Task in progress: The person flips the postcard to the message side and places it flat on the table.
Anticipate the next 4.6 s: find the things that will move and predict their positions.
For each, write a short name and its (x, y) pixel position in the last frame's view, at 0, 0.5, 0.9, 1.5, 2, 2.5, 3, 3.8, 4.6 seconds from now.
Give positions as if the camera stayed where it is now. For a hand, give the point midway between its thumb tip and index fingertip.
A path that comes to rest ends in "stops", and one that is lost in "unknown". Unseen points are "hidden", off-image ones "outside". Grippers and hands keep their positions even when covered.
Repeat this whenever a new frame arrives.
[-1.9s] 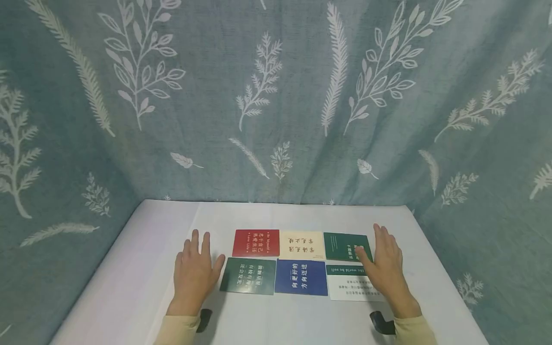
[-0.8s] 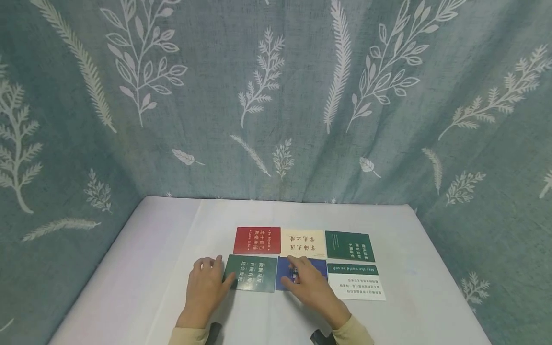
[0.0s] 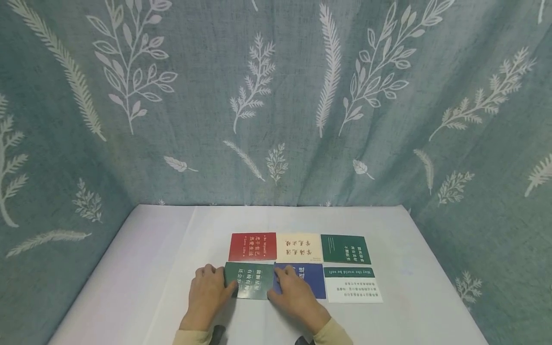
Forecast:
green postcard with white back: (248, 281) (249, 279) (248, 278) (248, 279) (249, 275) (251, 272) (248, 272) (251, 269) (251, 268)
left hand: (222, 277) (220, 272) (216, 265) stops
right hand: (266, 279) (266, 279) (266, 280) (265, 278) (269, 266) stops

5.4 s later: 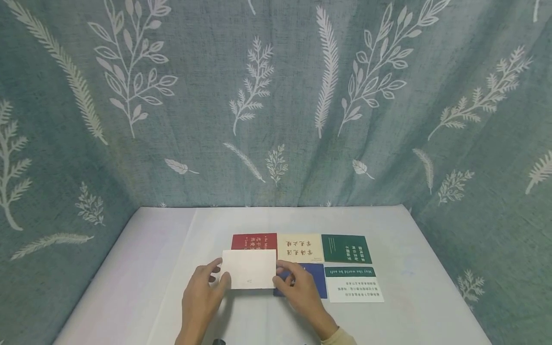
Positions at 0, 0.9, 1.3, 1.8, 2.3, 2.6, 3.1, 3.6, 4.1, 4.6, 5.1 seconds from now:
blue postcard with white back: (315, 275) (315, 275) (315, 275) (315, 275) (315, 275) (315, 275) (315, 275) (315, 275) (315, 275) (298, 277) (300, 278)
left hand: (216, 265) (217, 274) (217, 275) (216, 276) (215, 274) (218, 271) (237, 272) (264, 275) (271, 277) stops
right hand: (268, 269) (264, 278) (264, 277) (263, 278) (266, 272) (274, 268) (299, 265) (320, 270) (319, 275) (315, 276) (313, 278)

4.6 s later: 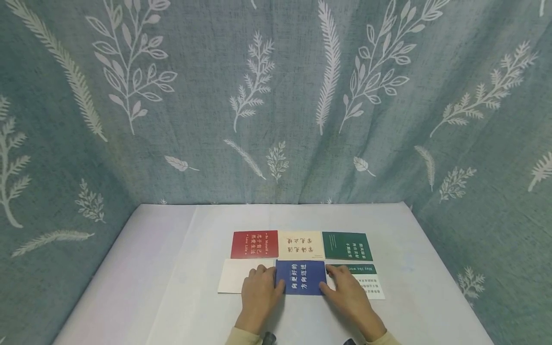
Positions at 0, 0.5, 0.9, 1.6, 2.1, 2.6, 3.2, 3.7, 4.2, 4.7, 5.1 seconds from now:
left hand: (272, 274) (272, 274) (271, 273) (271, 264) stops
right hand: (316, 274) (314, 275) (314, 274) (315, 272) (317, 270) (321, 266) stops

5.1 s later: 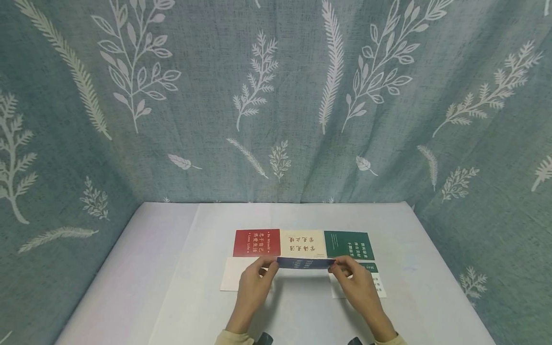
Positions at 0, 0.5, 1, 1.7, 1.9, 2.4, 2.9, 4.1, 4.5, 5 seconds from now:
left hand: (271, 261) (272, 257) (272, 262) (269, 261) (270, 263) (270, 267) (270, 269) (270, 269) (281, 269) (309, 276)
right hand: (323, 263) (326, 262) (324, 264) (322, 265) (321, 266) (318, 268) (317, 270) (318, 270) (331, 265) (369, 269)

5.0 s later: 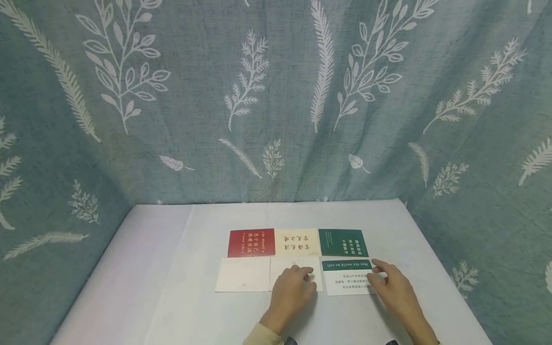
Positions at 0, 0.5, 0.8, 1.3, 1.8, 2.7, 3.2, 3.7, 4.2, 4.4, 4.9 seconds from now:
left hand: (304, 275) (318, 281) (317, 284) (317, 285) (318, 287) (317, 278) (315, 267) (315, 267) (315, 263) stops

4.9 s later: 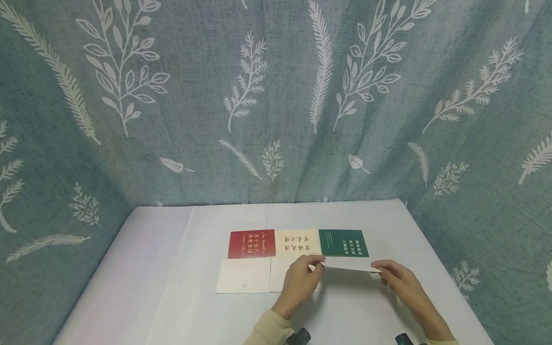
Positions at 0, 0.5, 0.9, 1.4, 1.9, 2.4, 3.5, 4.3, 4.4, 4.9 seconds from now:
white postcard with green stripe: (350, 268) (350, 272) (349, 270) (351, 269) (348, 273) (346, 275) stops
left hand: (315, 261) (313, 262) (314, 262) (316, 261) (316, 273) (315, 274) (301, 262) (248, 242) (239, 241) (222, 240)
right hand: (366, 265) (363, 264) (363, 264) (366, 262) (364, 266) (363, 268) (362, 255) (312, 238) (303, 237) (276, 238)

